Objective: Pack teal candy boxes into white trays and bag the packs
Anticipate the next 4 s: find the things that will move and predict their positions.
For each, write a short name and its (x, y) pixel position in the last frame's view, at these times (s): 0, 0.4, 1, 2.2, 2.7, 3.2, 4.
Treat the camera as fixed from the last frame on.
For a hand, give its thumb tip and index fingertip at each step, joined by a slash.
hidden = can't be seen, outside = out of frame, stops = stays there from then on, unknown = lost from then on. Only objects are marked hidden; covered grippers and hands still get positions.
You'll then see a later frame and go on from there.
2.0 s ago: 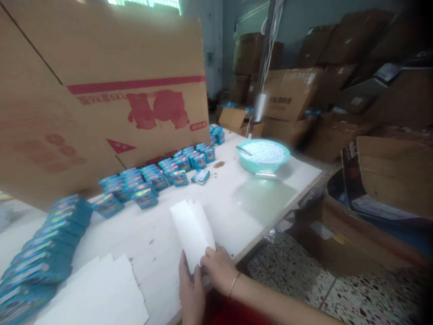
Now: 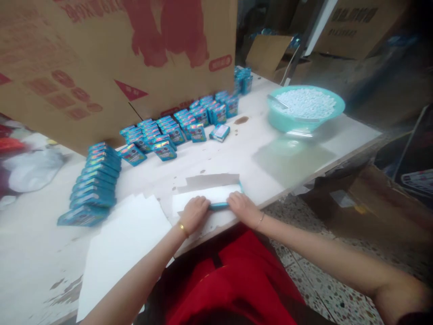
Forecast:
white and teal cardboard tray: (208, 193) (208, 194) (220, 204) (216, 205) (212, 197) (213, 192) (212, 197)
left hand: (212, 211)/(209, 208) (212, 211)/(210, 211) (219, 217)/(229, 213) (209, 244)/(218, 220) (216, 223)/(223, 215) unknown
right hand: (231, 203)/(230, 205) (226, 208)/(229, 206) (245, 215)/(231, 207) (233, 222)/(225, 221) (233, 224)/(226, 223) (225, 215)/(224, 203) (228, 219)/(225, 223)

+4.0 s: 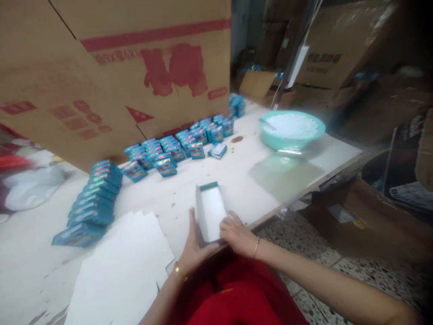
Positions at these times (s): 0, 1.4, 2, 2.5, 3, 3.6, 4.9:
white and teal cardboard tray: (212, 212) (214, 206) (225, 184) hidden hidden (228, 173) (228, 175)
bunch of teal candy boxes: (218, 151) (218, 151) (218, 147) (216, 134) (218, 134) (230, 151) (229, 156)
left hand: (213, 239)/(193, 211) (215, 220)/(216, 222) (216, 153)/(221, 148) (222, 131)/(215, 119) (220, 141)/(219, 122) (225, 160)/(232, 137) (227, 163)/(231, 141)
right hand: (228, 235)/(225, 240) (227, 210)/(225, 207) (236, 198)/(238, 178) unknown

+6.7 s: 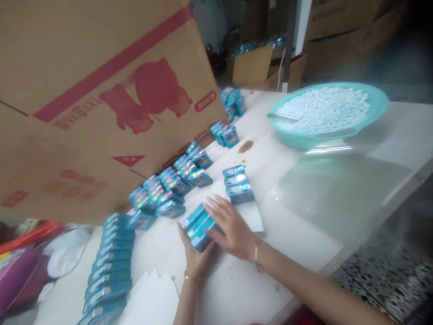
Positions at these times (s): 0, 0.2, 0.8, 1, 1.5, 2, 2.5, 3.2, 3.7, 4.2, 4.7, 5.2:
bunch of teal candy boxes: (200, 226) (200, 232) (195, 228) (224, 221) (245, 213) (245, 211) (245, 214) (240, 213) stops
clear plastic bag: hidden hidden hidden hidden hidden hidden hidden (328, 177) (323, 181) (321, 185) (323, 201) (334, 205)
left hand: (214, 239)/(181, 225) (219, 249)/(182, 230) (210, 249)/(175, 221) (229, 246)/(198, 207) (239, 231)/(237, 190) (246, 228)/(246, 191) (256, 220)/(236, 176) (275, 243)/(273, 224) (339, 307)/(333, 291) (345, 310)/(336, 291) (292, 228)/(295, 235) (319, 224)/(300, 208)
right hand: (210, 234)/(206, 207) (195, 245)/(194, 216) (260, 217)/(261, 199) (261, 221)/(259, 205) (264, 221)/(257, 203) (264, 227)/(255, 208) (253, 176)/(249, 162) (304, 191)/(310, 187) (310, 191)/(313, 191) (319, 183)/(316, 187) (338, 210)/(335, 214) (329, 256)/(318, 224)

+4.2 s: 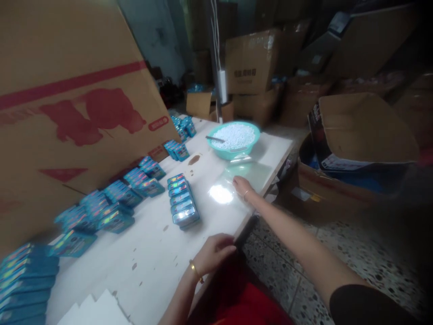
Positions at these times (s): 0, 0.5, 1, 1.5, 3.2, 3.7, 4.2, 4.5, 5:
white and teal cardboard tray: (184, 207) (184, 207) (184, 207) (184, 207) (188, 201) (150, 287) (170, 307) (183, 321) (189, 299)
bunch of teal candy boxes: (179, 189) (179, 189) (179, 189) (179, 189) (183, 182) (144, 245) (168, 261) (184, 272) (189, 259)
bunch of teal candy boxes: (184, 211) (184, 211) (184, 211) (184, 211) (190, 205) (142, 316) outside outside (187, 321)
clear plastic bag: (237, 183) (231, 189) (232, 188) (230, 193) (222, 189) (199, 219) (197, 224) (191, 225) (193, 221)
left hand: (235, 245)/(236, 240) (216, 210)/(219, 215) (226, 201)/(221, 197) (221, 203)/(223, 206) (180, 186)/(185, 188) (130, 280)/(141, 272) unknown
right hand: (235, 182)/(234, 185) (236, 192)/(237, 196) (227, 216)/(225, 201) (241, 193)/(234, 186) (203, 208)/(205, 212) (197, 247)/(191, 249) (201, 248)/(202, 254) (198, 240)/(198, 243) (203, 236)/(197, 238)

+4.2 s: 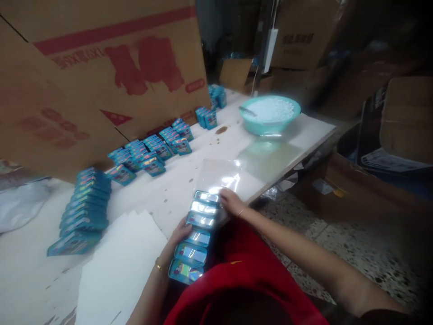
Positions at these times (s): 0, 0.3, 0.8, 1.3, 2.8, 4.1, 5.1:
white and teal cardboard tray: (191, 228) (200, 238) (206, 227) (204, 227) (204, 227) (203, 230) (188, 209)
bunch of teal candy boxes: (195, 197) (206, 208) (211, 199) (209, 201) (209, 201) (206, 203) (181, 190)
bunch of teal candy boxes: (185, 242) (194, 252) (203, 239) (201, 240) (201, 240) (200, 243) (194, 217)
clear plastic bag: (220, 178) (216, 176) (217, 174) (214, 176) (211, 180) (207, 204) (189, 205)
right hand: (220, 197)/(220, 201) (220, 189)/(219, 191) (224, 187)/(218, 188) (225, 188)/(225, 192) (225, 198)/(229, 202) (221, 238)/(226, 243) (213, 228)/(220, 206)

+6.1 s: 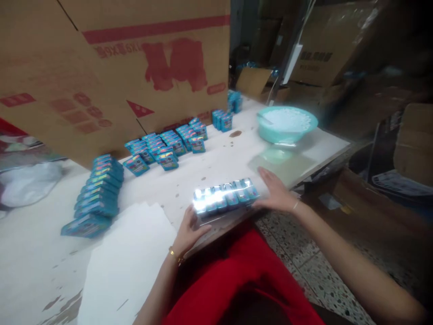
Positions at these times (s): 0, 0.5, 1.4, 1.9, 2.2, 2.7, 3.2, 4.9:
white and teal cardboard tray: (226, 203) (233, 199) (235, 197) (237, 195) (246, 192) (251, 190) (229, 201) outside
bunch of teal candy boxes: (210, 201) (217, 199) (222, 199) (224, 197) (229, 195) (233, 194) (208, 207) hidden
bunch of teal candy boxes: (242, 192) (247, 191) (250, 190) (252, 187) (263, 183) (265, 183) (241, 188) outside
clear plastic bag: (226, 198) (231, 197) (233, 195) (236, 193) (244, 190) (248, 187) (226, 197) outside
right hand: (253, 198)/(257, 169) (236, 209)/(229, 182) (239, 208)/(230, 181) (245, 200)/(238, 173) (281, 159)/(272, 172) (274, 166)/(276, 177) (247, 167)/(253, 175) outside

